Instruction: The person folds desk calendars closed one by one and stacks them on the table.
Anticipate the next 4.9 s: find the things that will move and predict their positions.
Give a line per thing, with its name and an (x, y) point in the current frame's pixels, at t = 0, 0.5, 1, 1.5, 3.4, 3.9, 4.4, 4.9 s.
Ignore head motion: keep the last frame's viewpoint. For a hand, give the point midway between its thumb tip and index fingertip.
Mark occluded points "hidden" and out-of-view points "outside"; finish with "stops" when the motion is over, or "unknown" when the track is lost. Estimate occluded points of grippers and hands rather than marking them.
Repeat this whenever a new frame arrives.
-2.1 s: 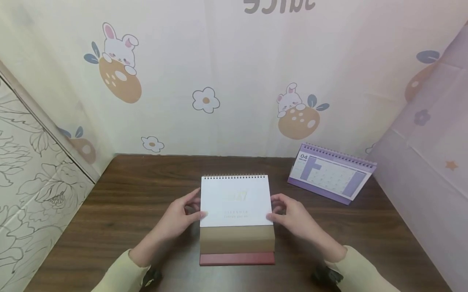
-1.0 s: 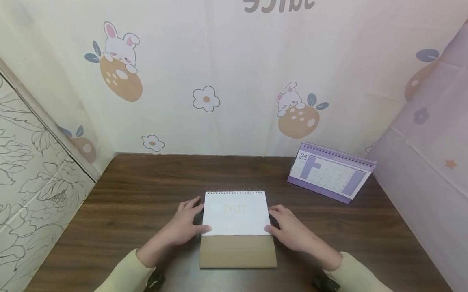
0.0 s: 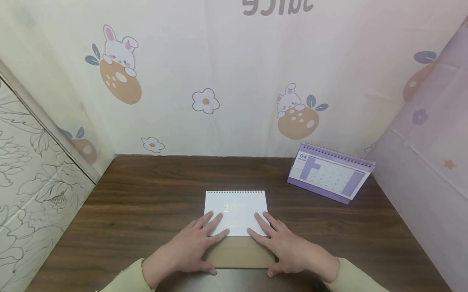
left hand: (231, 253) (231, 252) (237, 218) (268, 184) (306, 149) (308, 143) (311, 140) (310, 138)
right hand: (264, 254) (263, 252) (282, 219) (346, 192) unknown

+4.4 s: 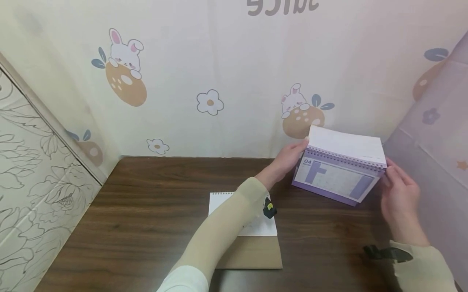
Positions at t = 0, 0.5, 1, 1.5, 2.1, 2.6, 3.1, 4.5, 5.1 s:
purple desk calendar: (337, 175) (338, 172) (338, 174) (338, 176) (338, 179) (335, 176) (334, 176) (317, 174) (275, 185)
left hand: (317, 141) (316, 139) (318, 146) (317, 149) (314, 152) (312, 155) (309, 166) (288, 168) (244, 186)

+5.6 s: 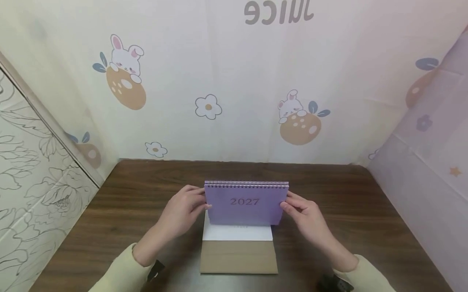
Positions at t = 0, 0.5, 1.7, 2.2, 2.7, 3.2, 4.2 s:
purple desk calendar: (246, 204) (244, 206) (239, 208) (237, 226) (237, 231) stops
left hand: (218, 207) (217, 215) (211, 216) (211, 221) (213, 227) (215, 230) (235, 253)
right hand: (288, 203) (281, 214) (282, 220) (277, 222) (278, 227) (276, 227) (266, 256)

